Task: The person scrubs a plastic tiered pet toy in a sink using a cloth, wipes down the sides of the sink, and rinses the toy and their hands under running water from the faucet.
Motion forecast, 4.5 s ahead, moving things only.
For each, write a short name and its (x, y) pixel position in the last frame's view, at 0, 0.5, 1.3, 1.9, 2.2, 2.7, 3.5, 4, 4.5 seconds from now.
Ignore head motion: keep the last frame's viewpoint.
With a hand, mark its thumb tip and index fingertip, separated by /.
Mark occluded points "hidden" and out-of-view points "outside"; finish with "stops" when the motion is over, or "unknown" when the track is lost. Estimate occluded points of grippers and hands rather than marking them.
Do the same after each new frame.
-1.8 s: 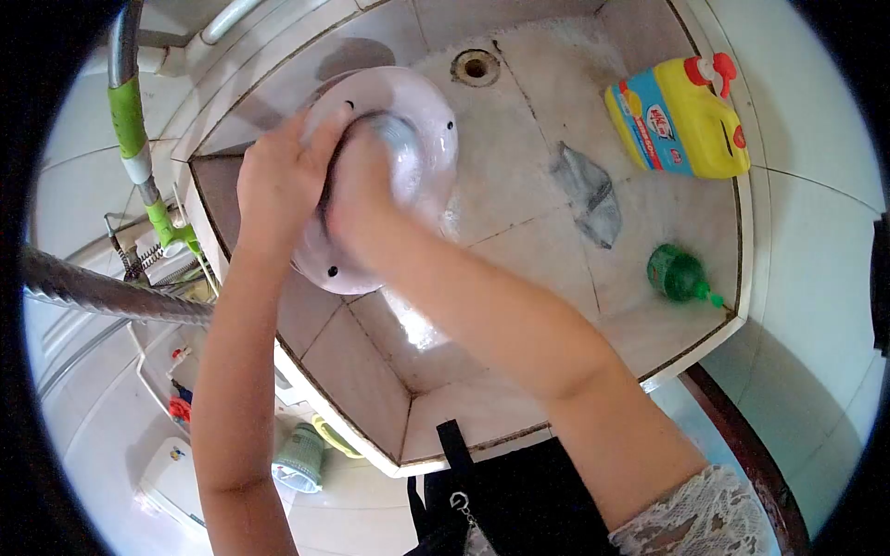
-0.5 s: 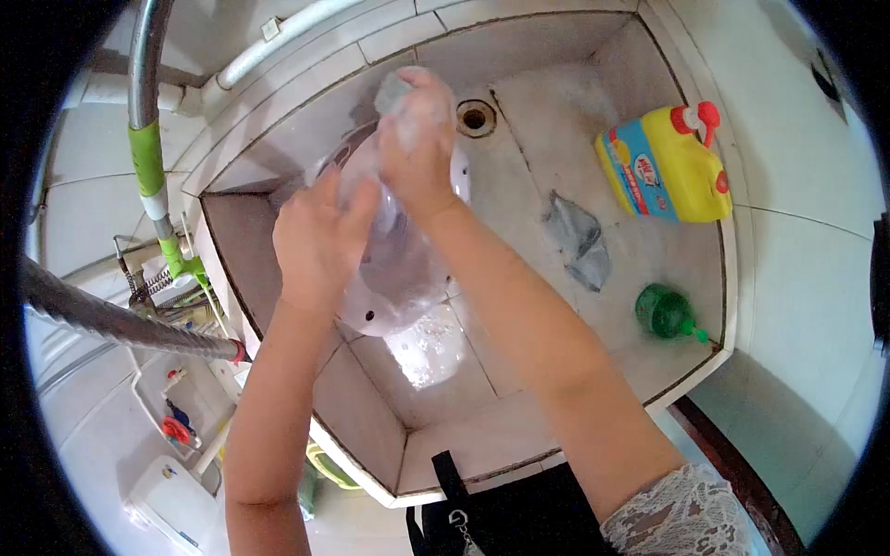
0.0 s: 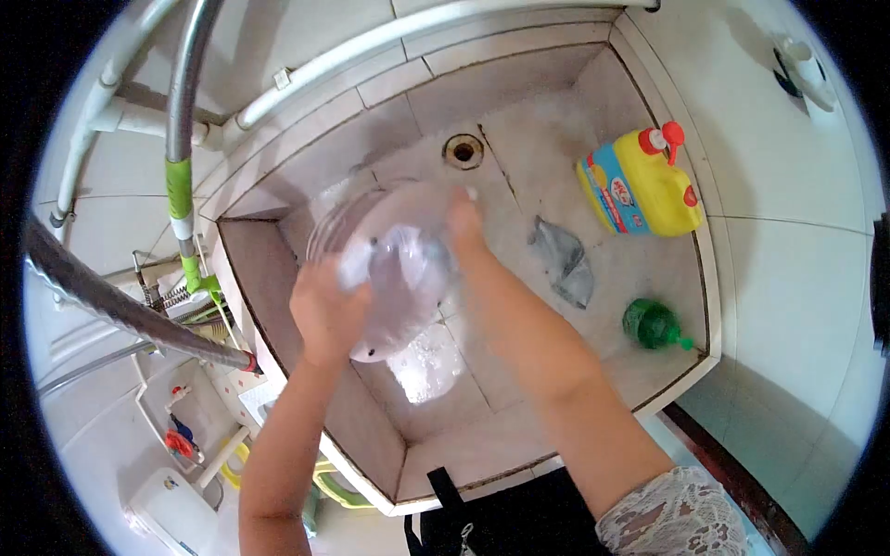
pink tiered plastic pet toy: (384, 267) (393, 260) (378, 272) (388, 239) (389, 233) (388, 253) (393, 249) stops
soapy gray scrubbing cloth: (442, 250) (453, 265) (445, 266) (427, 180) (372, 274) (388, 212) (365, 247) (385, 248) (379, 253)
left hand: (359, 282)/(343, 258) (363, 312)/(335, 303) (353, 319)/(329, 324) (367, 278)/(340, 262) (358, 255)/(337, 252) (373, 199)/(339, 186) (372, 193)/(343, 189) (381, 204)/(352, 196) (384, 204)/(354, 202)
right hand: (454, 184)/(443, 195) (447, 192)/(441, 204) (465, 194)/(459, 200) (406, 176)/(427, 145) (357, 294)/(363, 253) (412, 244)/(394, 232) (363, 234)/(352, 232) (387, 257)/(376, 235) (384, 237)/(360, 241)

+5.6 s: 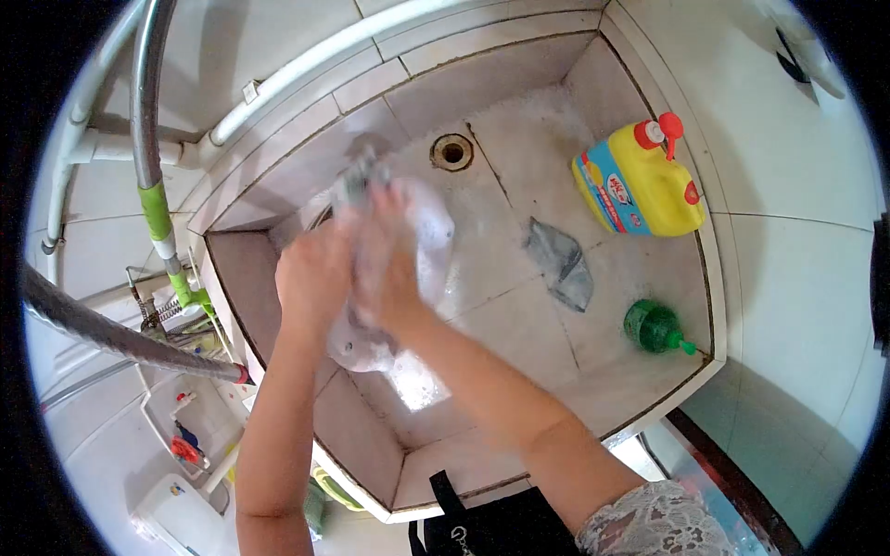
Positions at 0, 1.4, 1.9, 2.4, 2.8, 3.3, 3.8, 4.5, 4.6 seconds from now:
pink tiered plastic pet toy: (389, 271) (465, 274) (463, 269) (458, 251) (460, 258) (460, 257) (439, 254) (428, 289) (425, 283)
soapy gray scrubbing cloth: (362, 183) (508, 267) (508, 271) (525, 241) (519, 227) (519, 301) (504, 238) (394, 237) (464, 224)
left hand: (361, 227)/(341, 241) (442, 284)/(437, 259) (428, 284)/(426, 275) (493, 256)/(477, 233) (468, 274)/(461, 261) (465, 278)/(459, 261) (445, 277)/(448, 253) (462, 328)/(459, 317) (458, 321)/(456, 309)
right hand: (350, 245)/(359, 197) (492, 252)/(494, 229) (487, 260)/(496, 243) (514, 251)/(522, 219) (499, 256)/(491, 209) (493, 286)/(520, 250) (472, 244)/(485, 217) (394, 262)/(404, 247) (443, 236)/(437, 235)

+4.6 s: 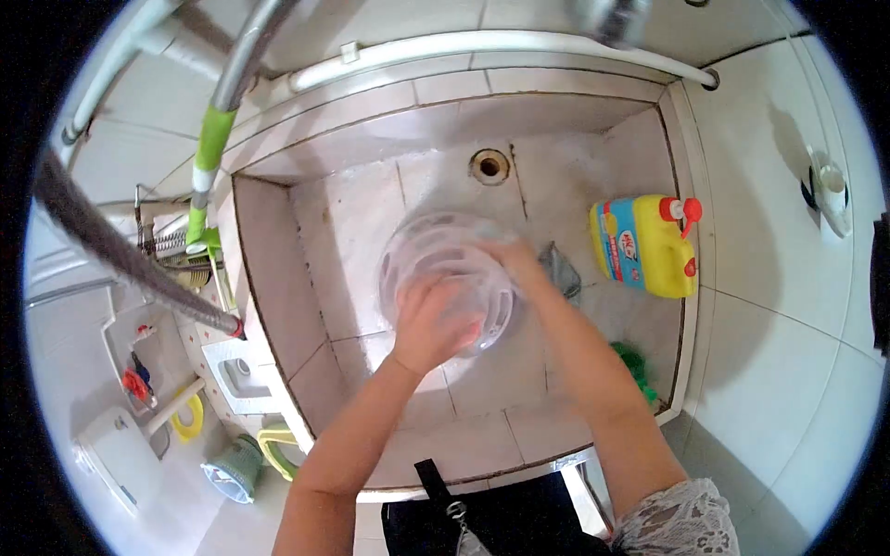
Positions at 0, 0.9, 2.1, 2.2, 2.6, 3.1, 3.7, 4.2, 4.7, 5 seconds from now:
pink tiered plastic pet toy: (448, 284) (429, 306) (467, 355) stops
soapy gray scrubbing cloth: (492, 239) (496, 298) (468, 175) (453, 184) (380, 241) (295, 317) (269, 200) (223, 212) (211, 169) (315, 131)
left hand: (470, 326)/(474, 314) (450, 345)/(444, 342) (465, 398)/(454, 373) (356, 377)/(338, 351) (278, 349)/(285, 321) (274, 342)/(249, 306) (266, 345)/(245, 309) (264, 362)/(230, 339) (274, 331)/(256, 289) (273, 321)/(249, 274)
right hand: (472, 245)/(464, 241) (467, 291)/(459, 289) (456, 182)/(470, 162) (449, 182)/(461, 165) (319, 235)/(320, 220) (293, 319)/(290, 305) (257, 212)/(262, 200) (214, 216)/(220, 195) (215, 189)/(207, 178) (467, 114)/(478, 91)

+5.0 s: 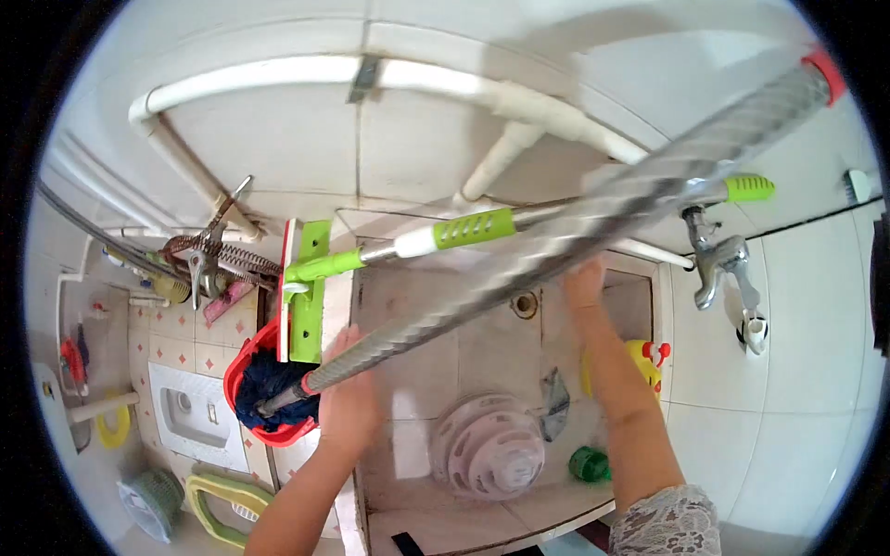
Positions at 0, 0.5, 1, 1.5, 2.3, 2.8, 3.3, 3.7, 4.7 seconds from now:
soapy gray scrubbing cloth: (466, 247) (606, 283) (398, 214) (394, 214) (438, 223) (521, 210) (665, 233) (617, 226) (657, 275)
left hand: (364, 390)/(360, 340) (365, 389)/(374, 347) (373, 388)/(375, 352) (378, 390)/(375, 362) (379, 388)/(379, 357) (387, 395)/(384, 374) (374, 388)/(377, 376) stops
right hand: (543, 267)/(552, 252) (575, 266)/(573, 252) (392, 217)/(399, 202) (374, 230)/(373, 207) (435, 247)/(435, 239) (523, 211)/(530, 193) (646, 244)/(656, 225) (615, 249)/(613, 230) (651, 285)/(657, 272)

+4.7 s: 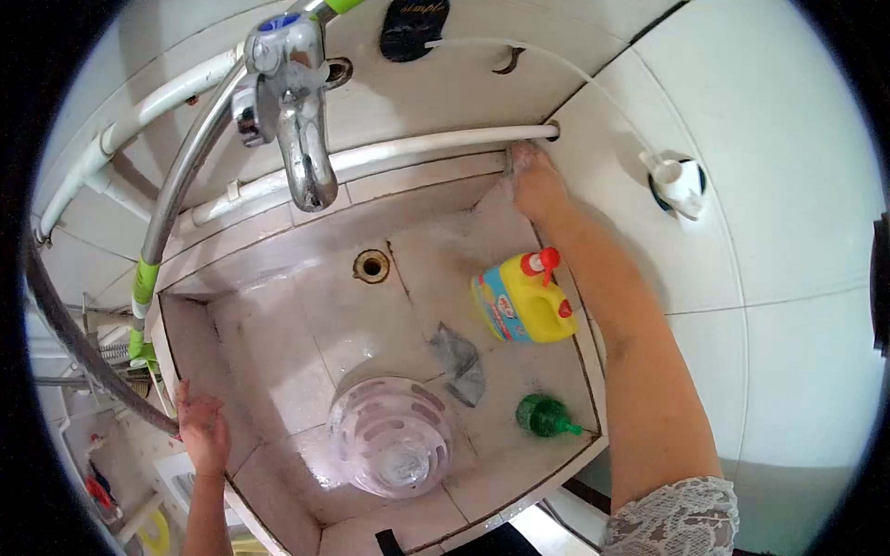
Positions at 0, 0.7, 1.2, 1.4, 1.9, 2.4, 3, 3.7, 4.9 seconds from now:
soapy gray scrubbing cloth: (519, 164) (359, 218) (452, 262) (370, 267) (401, 308) (440, 301) (479, 294) (388, 222) (312, 212)
crumpled gray cloth: (458, 364) (458, 364) (458, 364) (458, 364) (458, 364) hidden hidden hidden (345, 217)
yellow detergent jug with red pump: (524, 299) (524, 299) (524, 299) (524, 299) (524, 299) (530, 295) (239, 343) (213, 371) (209, 368)
left hand: (213, 417)/(215, 406) (214, 419)/(215, 409) (213, 415)/(214, 405) (214, 414)/(216, 403) (338, 401)/(338, 377) (574, 326)/(559, 325) (217, 391)/(201, 359) (227, 428)/(195, 390) (215, 420)/(182, 391)
right hand: (515, 179)/(518, 160) (354, 231)/(352, 219) (443, 266)/(454, 252) (376, 280)/(378, 261) (409, 317)/(411, 300) (456, 375)/(465, 368) (470, 313)/(480, 290) (375, 230)/(413, 207) (293, 244)/(287, 208)

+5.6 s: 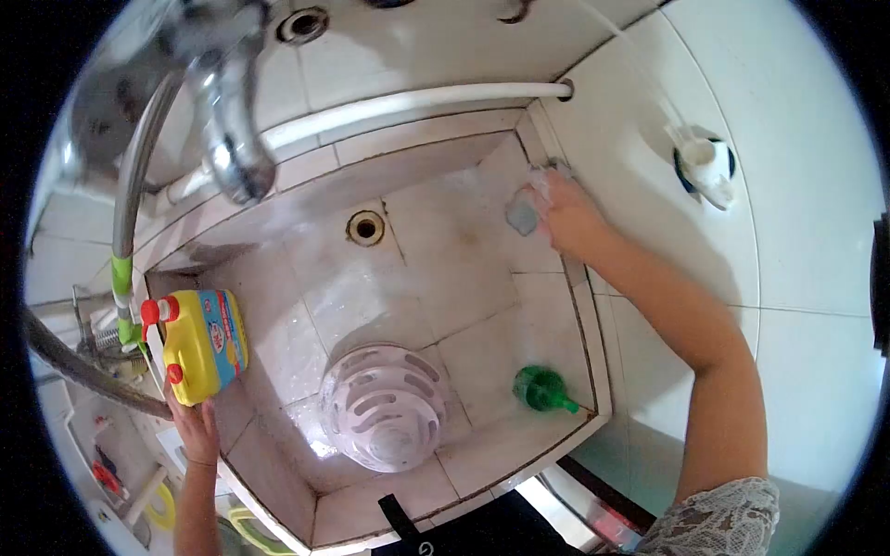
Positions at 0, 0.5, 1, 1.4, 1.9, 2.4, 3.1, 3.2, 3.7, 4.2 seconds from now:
pink tiered plastic pet toy: (385, 407) (385, 407) (385, 407) (385, 407) (385, 407) (385, 407) (385, 418) (381, 419) (329, 398) (307, 392)
soapy gray scrubbing cloth: (540, 192) (512, 243) (542, 253) (542, 258) (518, 252) (582, 337) (588, 388) (593, 405) (386, 501) (503, 421)
green pump bottle: (541, 389) (541, 389) (541, 389) (541, 389) (514, 393) (429, 226) (440, 198) stops
left hand: (202, 397)/(177, 372) (203, 396)/(172, 371) (201, 398)/(173, 375) (513, 462)/(518, 427) (539, 409)/(533, 394) (463, 223)/(448, 213) (383, 488)/(372, 442) (398, 480)/(382, 444) (343, 423)/(317, 390) (290, 423)/(267, 396)
right hand: (543, 213)/(530, 187) (518, 290)/(518, 277) (543, 292)/(539, 287) (552, 291)/(538, 279) (523, 319)/(518, 306) (575, 357)/(564, 326) (584, 414)/(575, 391) (583, 430)/(579, 414) (381, 520)/(385, 510) (471, 445)/(496, 435)

